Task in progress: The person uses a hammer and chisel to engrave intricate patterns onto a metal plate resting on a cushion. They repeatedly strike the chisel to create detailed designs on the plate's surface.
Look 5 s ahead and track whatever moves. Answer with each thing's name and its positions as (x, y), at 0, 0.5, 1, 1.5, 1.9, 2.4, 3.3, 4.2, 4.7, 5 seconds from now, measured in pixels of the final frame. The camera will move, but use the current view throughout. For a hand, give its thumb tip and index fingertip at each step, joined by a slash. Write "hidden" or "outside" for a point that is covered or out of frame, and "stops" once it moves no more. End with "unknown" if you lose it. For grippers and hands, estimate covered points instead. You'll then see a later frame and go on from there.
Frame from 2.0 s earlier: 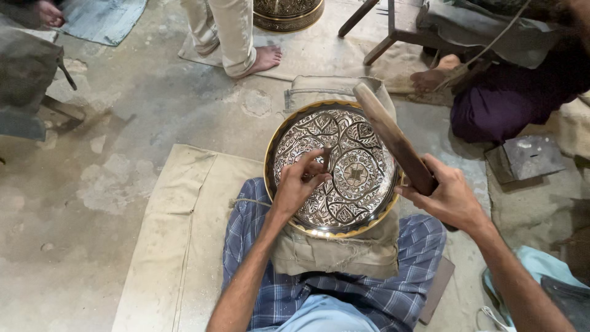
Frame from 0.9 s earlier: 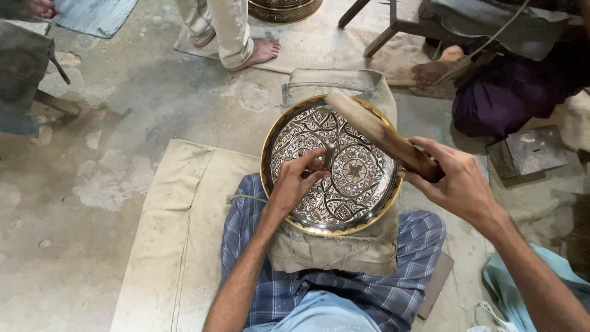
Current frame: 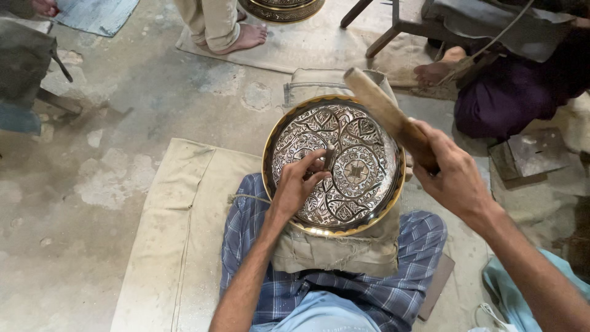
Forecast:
wooden mallet stick: (398, 124) (400, 123) (407, 136) (407, 141) (396, 116) (406, 134) (399, 127) (383, 116) (401, 135) (396, 131)
small metal chisel: (328, 159) (328, 160) (325, 158) (324, 157) (321, 157) (319, 158) (316, 162) (317, 164) stops
left hand: (327, 175)/(327, 151) (330, 176)/(327, 153) (325, 174)/(327, 152) (326, 173)/(323, 153) (325, 175)/(321, 153) (323, 173)/(319, 153) (321, 176)/(316, 155) (323, 179)/(317, 159) stops
right hand: (414, 161)/(417, 118) (421, 154)/(416, 114) (421, 145)/(403, 119) (426, 151)/(400, 126) (420, 141)/(406, 102) (419, 140)/(394, 119) (411, 134)/(390, 112) (412, 134)/(394, 101) (415, 140)/(387, 121) (406, 139)/(387, 117)

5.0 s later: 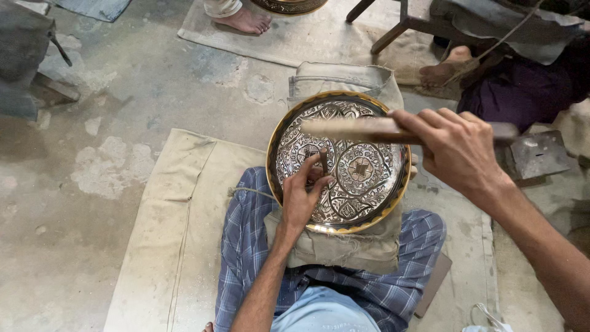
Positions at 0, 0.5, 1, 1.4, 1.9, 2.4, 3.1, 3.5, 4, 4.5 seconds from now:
wooden mallet stick: (407, 130) (416, 136) (416, 144) (395, 130) (426, 149) (419, 155) (427, 147) (441, 151) (467, 142) (433, 158)
small metal chisel: (324, 162) (323, 161) (324, 164) (329, 164) (343, 154) (355, 159) (356, 161) (357, 160) (358, 162) (358, 165)
left hand: (330, 177)/(325, 157) (330, 177)/(323, 156) (328, 176)/(323, 158) (332, 180)/(329, 158) (344, 171)/(345, 147) (347, 174)/(357, 150) (348, 174)/(357, 152) (349, 175)/(357, 152) (349, 176)/(360, 154) (351, 180)/(361, 156)
right hand: (417, 138)/(399, 115) (426, 139)/(395, 122) (428, 146)/(395, 128) (424, 158)/(414, 118) (448, 180)/(454, 153) (432, 189)/(443, 159) (445, 176)/(451, 152) (434, 179)/(444, 154) (434, 178)/(443, 161) (431, 184)/(445, 171)

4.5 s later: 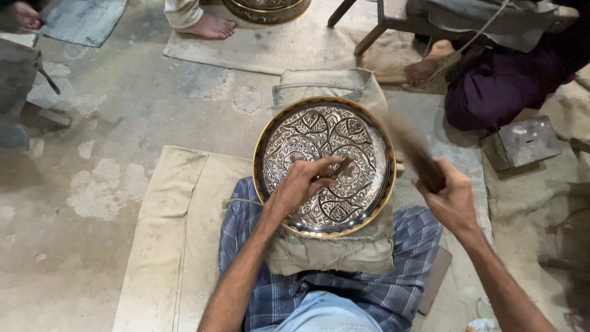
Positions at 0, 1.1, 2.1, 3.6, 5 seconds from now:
wooden mallet stick: (415, 154) (409, 165) (403, 185) (399, 180) (404, 183)
right hand: (415, 180)/(427, 166) (421, 191)/(426, 175) (418, 207)/(417, 188) (424, 203)/(421, 177) (423, 201)/(418, 181)

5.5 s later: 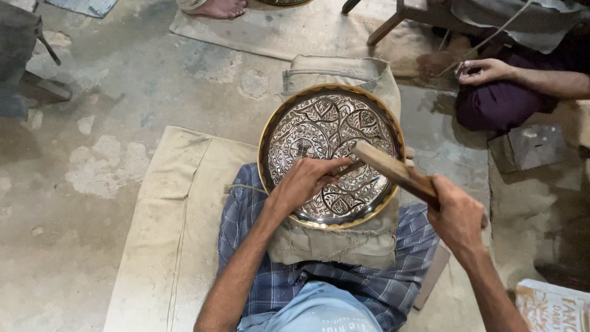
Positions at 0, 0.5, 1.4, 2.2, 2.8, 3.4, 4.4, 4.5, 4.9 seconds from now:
wooden mallet stick: (413, 181) (411, 186) (447, 148) (425, 127) (424, 132) (422, 124) (452, 82) (417, 124) (446, 95)
small metal chisel: (350, 168) (345, 169) (351, 123) (354, 129) (353, 127) stops
left hand: (337, 182)/(351, 159) (335, 183)/(345, 159) (343, 141)/(353, 115) (345, 144)/(358, 120) (346, 144)/(357, 120) (344, 142)/(354, 119) (345, 144)/(350, 119) stops
right hand: (430, 199)/(428, 184) (433, 210)/(432, 189) (432, 190)/(443, 165) (446, 165)/(446, 121) (445, 160)/(435, 121) (445, 153)/(440, 113) (431, 135)/(446, 100) (445, 147)/(429, 113) (445, 128)/(461, 89)

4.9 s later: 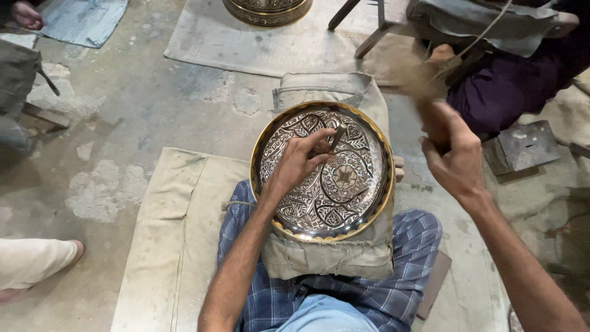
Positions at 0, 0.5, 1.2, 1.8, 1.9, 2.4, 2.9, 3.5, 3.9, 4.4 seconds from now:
wooden mallet stick: (427, 106) (397, 128) (434, 90) (436, 90) (401, 136) (430, 89) (407, 111) (409, 110) (417, 109) (407, 109)
small metal chisel: (336, 139) (334, 139) (334, 139) (333, 141) (335, 141) (331, 144) (329, 146) (330, 147) stops
left hand: (333, 158)/(336, 133) (330, 157)/(334, 134) (330, 159)/(335, 137) (331, 161)/(334, 137) (330, 161)/(333, 136) (329, 161)/(332, 138) (328, 164)/(328, 139) (329, 165)/(329, 142) stops
right hand: (429, 137)/(440, 100) (429, 146)/(412, 116) (421, 138)/(435, 107) (419, 141)/(432, 113) (433, 155)/(415, 125) (417, 146)/(429, 116) (422, 137)/(421, 107) (424, 136)/(425, 105) (416, 146)/(419, 107) (428, 135)/(424, 103)

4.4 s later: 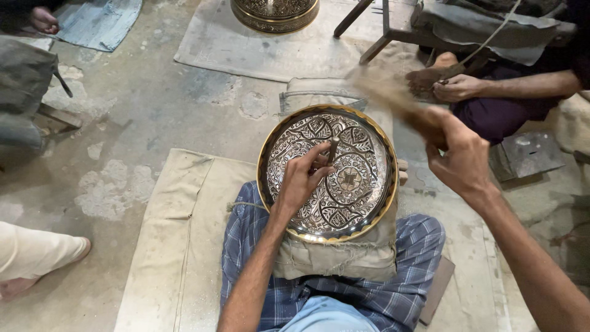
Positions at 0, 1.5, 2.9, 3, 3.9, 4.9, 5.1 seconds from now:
wooden mallet stick: (411, 113) (404, 105) (416, 134) (403, 103) (406, 97) (405, 136) (395, 98)
small metal chisel: (332, 152) (326, 156) (326, 156) (326, 157) (324, 160) stops
left hand: (332, 168)/(332, 145) (330, 172)/(325, 150) (327, 170)/(326, 152) (330, 173)/(325, 153) (327, 175)/(322, 156) stops
right hand: (432, 138)/(427, 107) (421, 128)/(418, 96) (435, 138)/(409, 121) (427, 129)/(419, 97) (419, 129)/(421, 95) (428, 142)/(394, 126) (419, 128)/(415, 94)

